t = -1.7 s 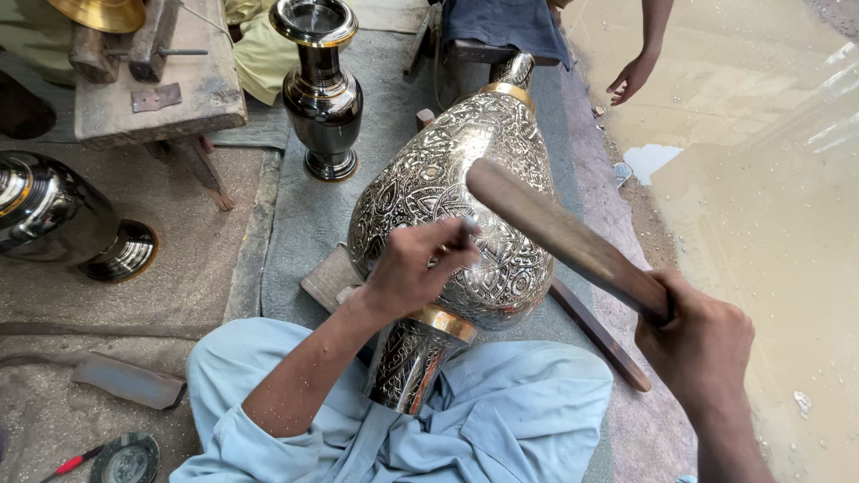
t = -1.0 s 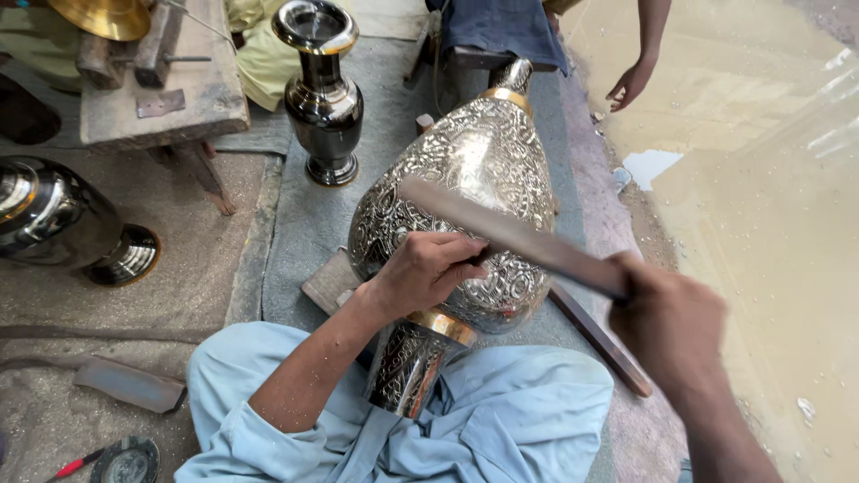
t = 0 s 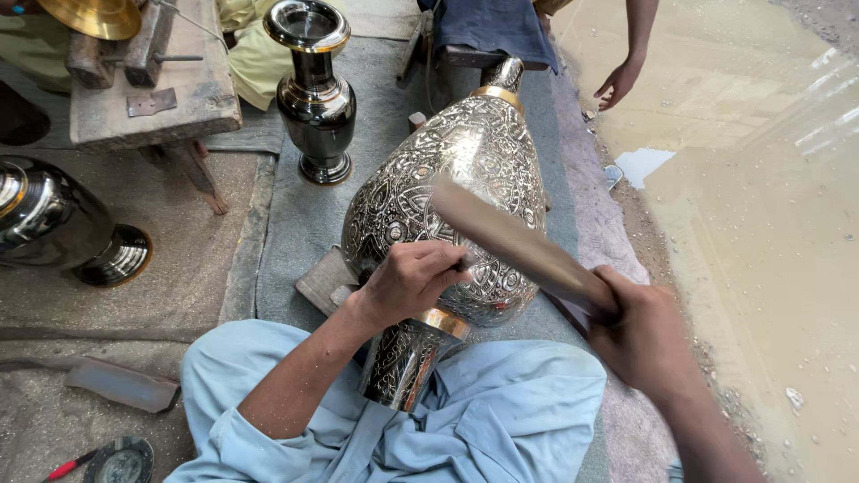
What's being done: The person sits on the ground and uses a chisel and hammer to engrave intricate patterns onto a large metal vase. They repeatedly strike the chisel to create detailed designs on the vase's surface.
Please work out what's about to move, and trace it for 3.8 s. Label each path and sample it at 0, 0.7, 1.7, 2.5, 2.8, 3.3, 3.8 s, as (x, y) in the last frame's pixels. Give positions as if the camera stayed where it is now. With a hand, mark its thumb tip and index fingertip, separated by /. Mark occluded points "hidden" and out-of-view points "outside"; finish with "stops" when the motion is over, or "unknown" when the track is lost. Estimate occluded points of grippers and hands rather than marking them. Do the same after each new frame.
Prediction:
flat wooden mallet stick: (534, 254) (635, 337) (466, 389) (474, 407) stops
small metal chisel: (463, 263) (461, 270) (311, 256) hidden hidden hidden hidden
left hand: (470, 277)/(465, 259) (461, 277)/(469, 259) (323, 251)/(323, 251) (355, 230)/(371, 250) (359, 221)/(376, 245) (346, 205)/(365, 237) (344, 181)/(344, 222)
right hand: (590, 320)/(581, 285) (605, 316)/(607, 303) (438, 445)/(456, 412) (407, 397)/(420, 397) (574, 301)/(572, 303) (549, 249)/(548, 250) (535, 264)/(522, 253)

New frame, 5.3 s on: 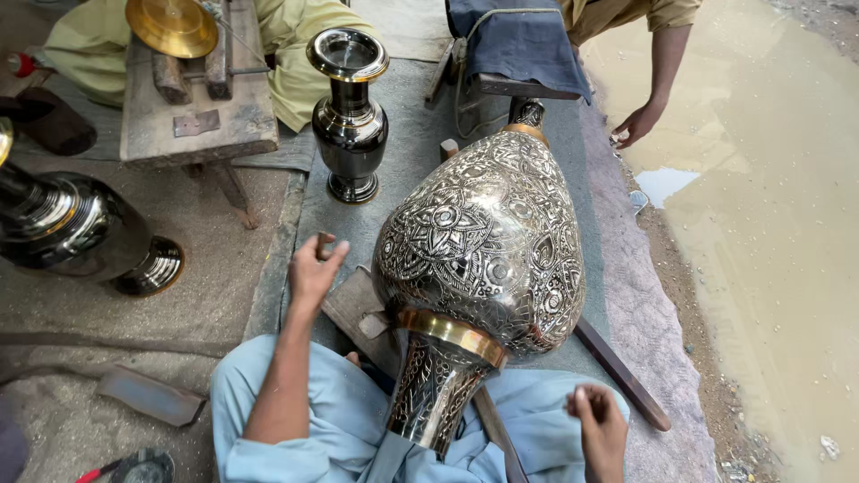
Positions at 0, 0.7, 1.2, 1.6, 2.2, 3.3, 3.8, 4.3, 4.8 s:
flat wooden mallet stick: (498, 432) (495, 435) (563, 436) (720, 390) (699, 334) (557, 278) (585, 288) (590, 286) (595, 270)
small metal chisel: (325, 248) (331, 282) (338, 319) (462, 284) (503, 274) hidden hidden hidden (518, 282)
left hand: (345, 246)/(333, 241) (274, 357)/(240, 318) (356, 333)/(357, 322) (489, 289)/(479, 283) (526, 292)/(518, 273) (523, 288)/(510, 273) (531, 287)/(515, 277) (531, 292)/(520, 276) (536, 290)/(521, 284)
right hand: (580, 389)/(578, 387) (534, 466)/(542, 452) (595, 474)/(605, 453) (628, 445)/(633, 437) (713, 377)/(733, 361) (683, 306)/(671, 287) (697, 311)/(683, 289) (707, 318)/(693, 305) (706, 316)/(690, 294)

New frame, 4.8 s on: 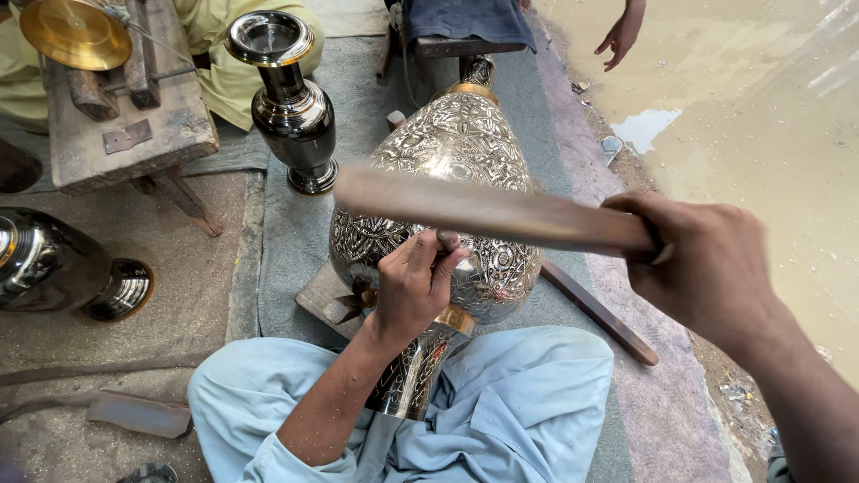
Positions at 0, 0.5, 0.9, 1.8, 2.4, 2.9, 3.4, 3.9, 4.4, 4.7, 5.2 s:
flat wooden mallet stick: (513, 217) (519, 234) (525, 222) (620, 153) (670, 158) (581, 221) (561, 255) (707, 217) (585, 274) (586, 279) (628, 231)
small metal chisel: (447, 243) (442, 256) (442, 244) (445, 242) (449, 241) (456, 245) (454, 256) (455, 253) (458, 253) (441, 240) (293, 198)
left hand: (465, 248)/(450, 244) (463, 250)/(449, 245) (459, 247)/(446, 242) (460, 249)/(448, 242) (462, 252)/(450, 242) (464, 256)/(454, 238) (464, 259)/(455, 237) (464, 264)/(459, 242) (467, 266)/(458, 252) (436, 254)/(436, 246) (303, 200)/(303, 183)
right hand: (631, 245)/(614, 226) (637, 243)/(624, 226) (642, 237)/(634, 220) (632, 258)/(610, 238) (626, 256)/(613, 242) (655, 267)/(639, 245) (662, 283)/(642, 243) (659, 294)/(645, 257) (663, 311)/(645, 282) (679, 318)/(668, 297) (575, 277)/(581, 281)

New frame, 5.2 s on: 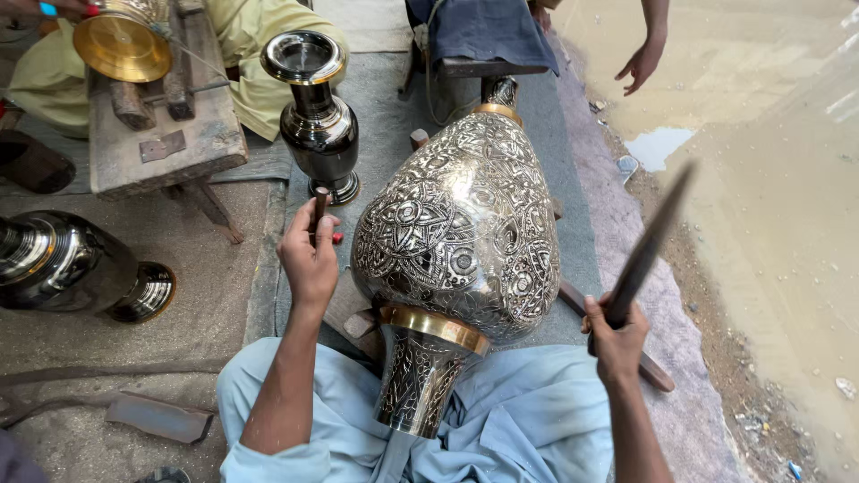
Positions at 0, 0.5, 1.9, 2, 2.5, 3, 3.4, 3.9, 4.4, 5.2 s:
flat wooden mallet stick: (644, 258) (662, 288) (627, 222) (619, 269) (785, 197) (667, 185) (682, 178) (627, 254) (708, 171) (733, 194)
small metal chisel: (318, 215) (446, 268) (475, 259) (473, 280) (479, 261) (483, 255) (485, 253) (491, 253) (492, 252) (501, 252)
left hand: (328, 217)/(328, 201) (478, 267)/(470, 263) (498, 266)/(480, 259) (499, 267)/(483, 254) (502, 264)/(488, 260) (504, 263)/(488, 260) (503, 262)/(489, 258) (508, 263)/(493, 257) (506, 265)/(491, 262) (512, 270)/(499, 259)
right hand: (590, 301)/(596, 306) (649, 323)/(669, 307) (677, 273)/(659, 253) (676, 279)/(659, 261) (697, 247)/(688, 221) (670, 269)/(654, 260) (663, 279)/(647, 262) (683, 273)/(675, 276) (680, 278)/(659, 255) (659, 291)/(642, 272)

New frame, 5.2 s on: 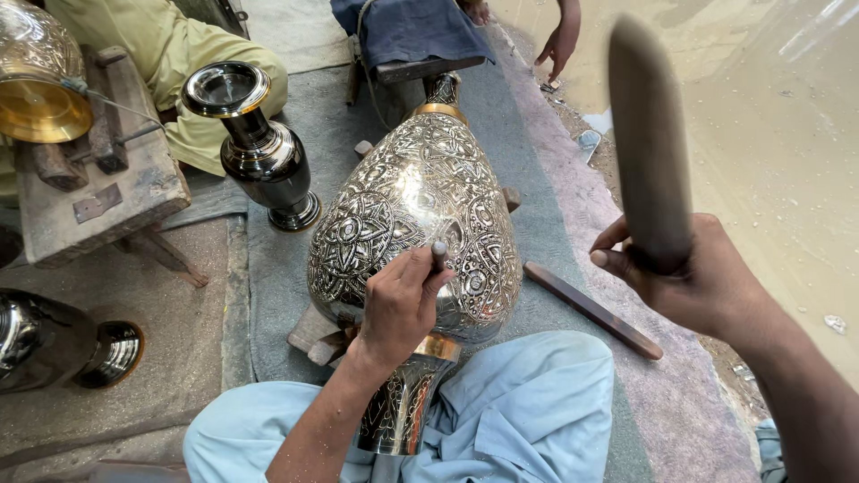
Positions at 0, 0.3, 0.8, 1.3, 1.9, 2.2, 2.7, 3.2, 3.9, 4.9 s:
flat wooden mallet stick: (651, 154) (587, 259) (633, 222) (595, 238) (594, 382) (580, 317) (688, 373) (526, 316) (552, 353) (581, 304)
small metal chisel: (439, 254) (442, 268) (446, 262) (452, 267) (357, 278) (436, 306) (457, 319) (453, 324) stops
left hand: (453, 270)/(439, 261) (454, 269)/(443, 253) (453, 276)/(445, 259) (455, 282)/(448, 261) (384, 286)/(380, 272) (454, 315)/(447, 305) (458, 329)/(457, 308) (454, 329)/(449, 316) stops
right hand: (599, 264)/(582, 248) (639, 283)/(618, 254) (608, 270)/(604, 257) (633, 291)/(613, 268) (545, 385)/(549, 381) (551, 377)/(559, 390) (599, 392)/(612, 390) (603, 381)/(594, 351) (595, 388)/(585, 357) (595, 362)/(589, 334)

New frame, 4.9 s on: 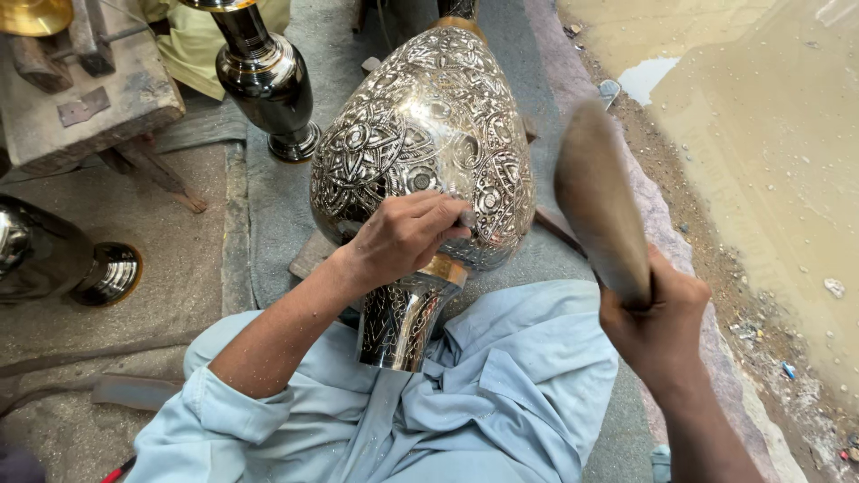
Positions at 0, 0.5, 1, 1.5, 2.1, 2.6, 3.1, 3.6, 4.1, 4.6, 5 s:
flat wooden mallet stick: (607, 212) (537, 225) (506, 219) (542, 215) (555, 214) (529, 222) (504, 223) (542, 211) (518, 198) (537, 213) (513, 194)
small metal chisel: (464, 220) (454, 223) (455, 222) (457, 214) (463, 215) (463, 217) (463, 218) (463, 220) (462, 217) (453, 215) (447, 213)
left hand: (468, 230)/(463, 216) (464, 232)/(452, 220) (466, 226)/(455, 217) (467, 221)/(453, 209) (469, 224)/(459, 210) (465, 230)/(456, 221) (467, 235)/(460, 222) (466, 230)/(461, 211) (466, 228)/(461, 210) (464, 227)/(451, 216) (444, 206)/(444, 200)
right hand: (615, 274)/(612, 243) (618, 275)/(607, 253) (624, 277)/(613, 245) (638, 282)/(631, 239) (622, 267)/(615, 237) (612, 263)/(599, 237) (620, 270)/(607, 245) (637, 273)/(630, 232) (623, 261)/(616, 228) (617, 267)/(604, 235) (616, 259)/(613, 253)

